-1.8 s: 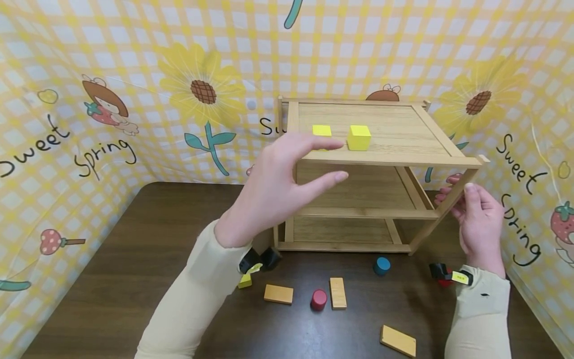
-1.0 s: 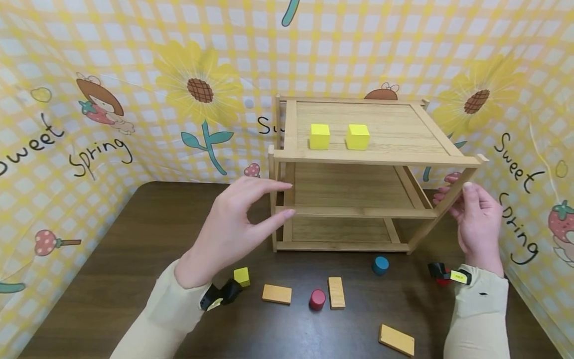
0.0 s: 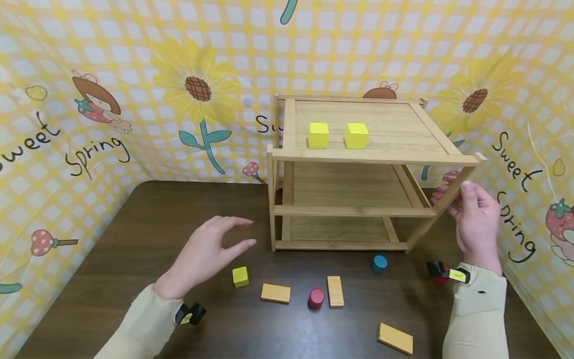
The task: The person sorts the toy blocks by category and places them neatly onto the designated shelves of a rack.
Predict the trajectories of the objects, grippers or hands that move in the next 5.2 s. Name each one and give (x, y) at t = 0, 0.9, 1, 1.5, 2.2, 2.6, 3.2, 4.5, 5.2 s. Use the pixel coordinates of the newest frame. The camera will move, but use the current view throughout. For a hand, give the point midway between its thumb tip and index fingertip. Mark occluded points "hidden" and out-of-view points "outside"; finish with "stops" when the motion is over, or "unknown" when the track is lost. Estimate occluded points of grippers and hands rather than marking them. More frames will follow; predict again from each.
yellow cube: (240, 276) (240, 276) (240, 276) (240, 276) (243, 271) (246, 269) (254, 268) (278, 262) (298, 258)
left hand: (244, 232) (235, 270) (233, 274) (230, 280) (232, 273) (234, 270) (242, 268) (265, 260) (285, 257)

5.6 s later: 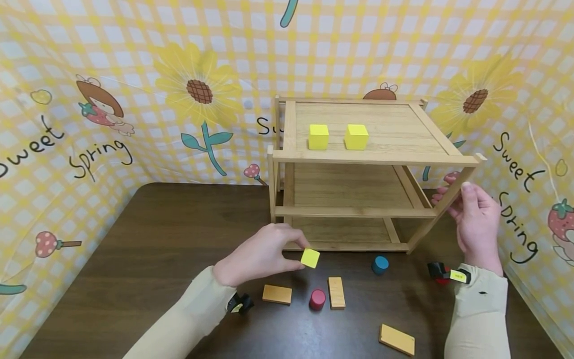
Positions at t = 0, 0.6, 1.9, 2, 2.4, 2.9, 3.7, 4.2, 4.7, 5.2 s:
yellow cube: (309, 258) (331, 247) (360, 220) (361, 218) (373, 209) (396, 188) (411, 138) (407, 130) (406, 136) (402, 139)
left hand: (297, 258) (316, 248) (343, 221) (345, 219) (356, 209) (377, 189) (393, 140) (389, 130) (389, 135) (398, 116)

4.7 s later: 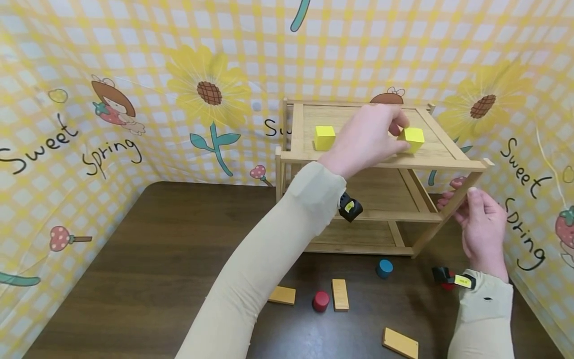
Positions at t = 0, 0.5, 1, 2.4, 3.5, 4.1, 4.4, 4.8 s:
left hand: (396, 138) (406, 119) (392, 92) (292, 169) (276, 179) stops

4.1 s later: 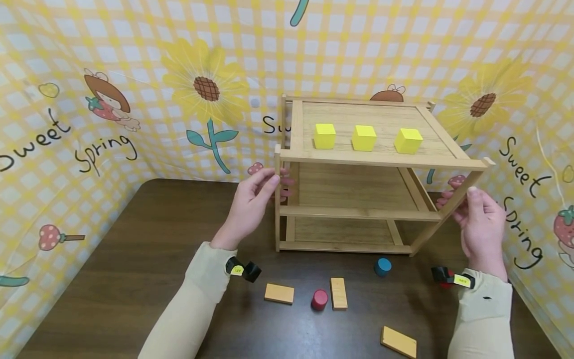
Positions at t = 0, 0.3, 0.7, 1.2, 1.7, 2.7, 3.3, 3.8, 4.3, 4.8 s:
red cylinder block: (319, 299) (319, 299) (319, 299) (319, 299) (319, 299) (319, 299) (319, 299) (319, 299) (318, 298) (320, 286)
right hand: (447, 184) (447, 184) (448, 185) (471, 180) (431, 194) (334, 249) (308, 286) (309, 299) (309, 297) (309, 286)

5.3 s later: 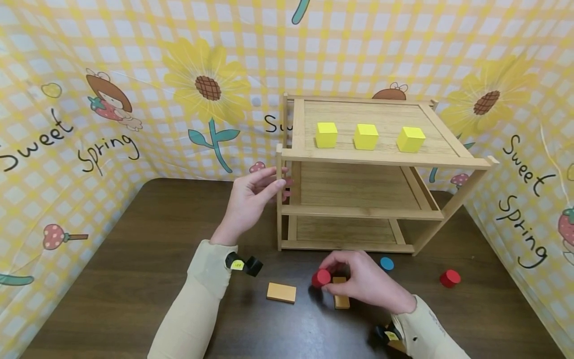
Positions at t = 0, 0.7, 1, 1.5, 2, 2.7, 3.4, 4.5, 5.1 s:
red cylinder block: (321, 279) (322, 268) (323, 261) (327, 249) (331, 238) (333, 221) (332, 206) (327, 195) (325, 194)
right hand: (312, 278) (312, 268) (314, 261) (317, 249) (321, 238) (324, 221) (322, 206) (316, 194) (318, 193)

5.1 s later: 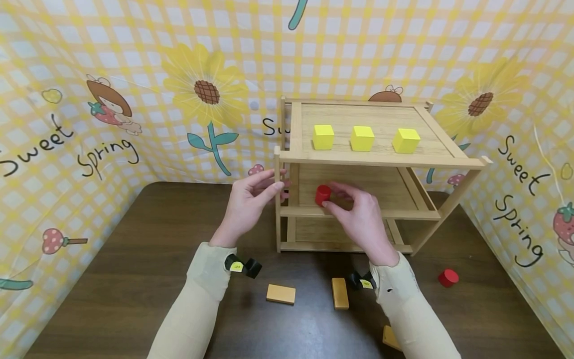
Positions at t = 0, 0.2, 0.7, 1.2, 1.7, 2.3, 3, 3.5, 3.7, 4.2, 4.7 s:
right hand: (316, 194) (319, 196) (332, 199) (347, 202) (371, 206) (399, 214) (425, 230) (426, 238) (427, 244) (429, 263) (433, 278)

